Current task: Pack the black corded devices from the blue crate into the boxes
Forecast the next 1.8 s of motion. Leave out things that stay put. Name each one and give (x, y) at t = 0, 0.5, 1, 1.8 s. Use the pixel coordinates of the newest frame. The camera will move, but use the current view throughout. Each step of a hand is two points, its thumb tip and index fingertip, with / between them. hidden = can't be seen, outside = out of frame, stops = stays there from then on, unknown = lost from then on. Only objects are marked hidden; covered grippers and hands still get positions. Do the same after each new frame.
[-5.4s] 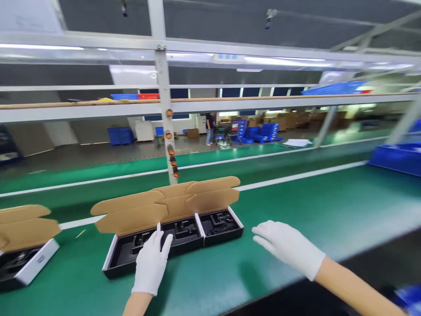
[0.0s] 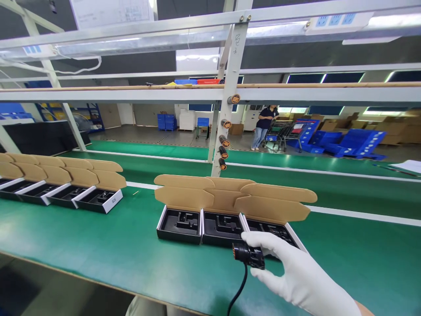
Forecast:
black corded device: (249, 255) (233, 221) (227, 222) (229, 226)
right hand: (258, 261)/(243, 238) (242, 221)/(236, 214) (233, 220)/(228, 220) (240, 222)/(228, 218)

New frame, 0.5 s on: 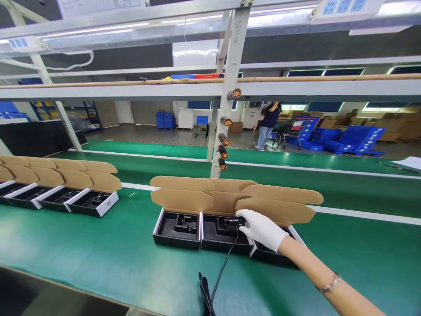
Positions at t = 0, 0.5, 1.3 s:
right hand: (243, 224)/(237, 216) (233, 224)/(228, 224) (241, 227)/(228, 223)

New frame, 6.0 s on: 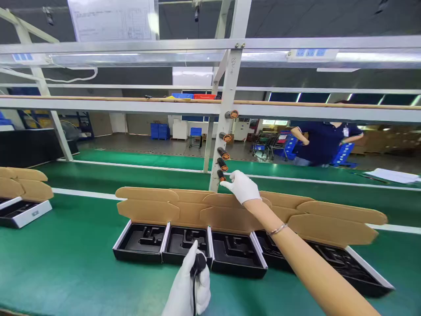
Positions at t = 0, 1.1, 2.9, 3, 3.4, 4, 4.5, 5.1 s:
black corded device: (199, 263) (236, 309) (241, 247) (241, 244) (241, 256) (243, 247) (240, 247) (235, 237)
black box with cardboard lid: (236, 239) (236, 239) (236, 239) (236, 239) (236, 239) (236, 239) (234, 239) (228, 226)
black box with cardboard lid: (187, 233) (187, 233) (187, 233) (187, 233) (187, 233) (187, 233) (187, 233) (190, 221)
black box with cardboard lid: (143, 230) (143, 230) (143, 230) (143, 230) (143, 230) (143, 230) (143, 230) (165, 213)
left hand: (196, 242)/(201, 267) (220, 262)/(248, 291) unknown
right hand: (223, 180)/(230, 178) (240, 315)/(221, 299) (249, 244)/(245, 243) (249, 243)/(248, 246) (234, 271)/(228, 262) (251, 246)/(249, 247) (244, 259)/(247, 257) (305, 278)/(297, 263)

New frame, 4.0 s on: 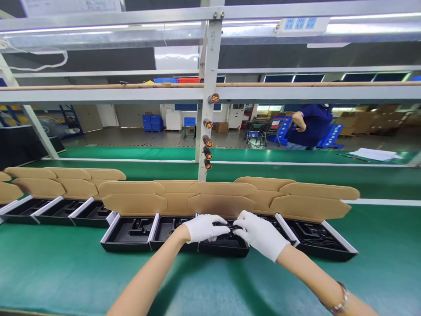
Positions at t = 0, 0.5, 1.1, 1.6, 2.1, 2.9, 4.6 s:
black corded device: (227, 230) (227, 229) (223, 220) stops
black corded device: hidden hidden hidden hidden hidden (249, 284) (202, 257)
black box with cardboard lid: (222, 225) (220, 223) (215, 212) (221, 212) stops
black box with cardboard lid: (174, 220) (174, 220) (179, 210) stops
black box with cardboard lid: (130, 221) (130, 221) (155, 204) hidden hidden (130, 221) (130, 221)
left hand: (230, 228)/(230, 229) (227, 249)/(219, 244) (217, 234)/(219, 231) (201, 224)/(219, 225) (217, 257)/(229, 253) (238, 251)/(250, 251) (191, 240)/(202, 235)
right hand: (236, 228)/(234, 229) (230, 240)/(234, 237) (283, 251)/(277, 240) unknown

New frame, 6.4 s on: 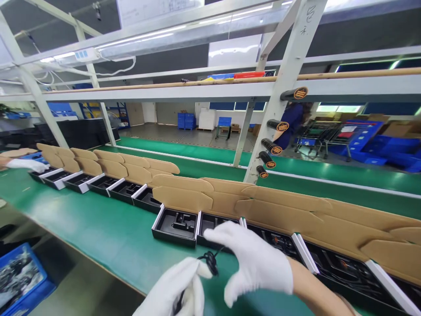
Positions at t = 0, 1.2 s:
right hand: (218, 273)/(205, 231) (233, 238)/(237, 237)

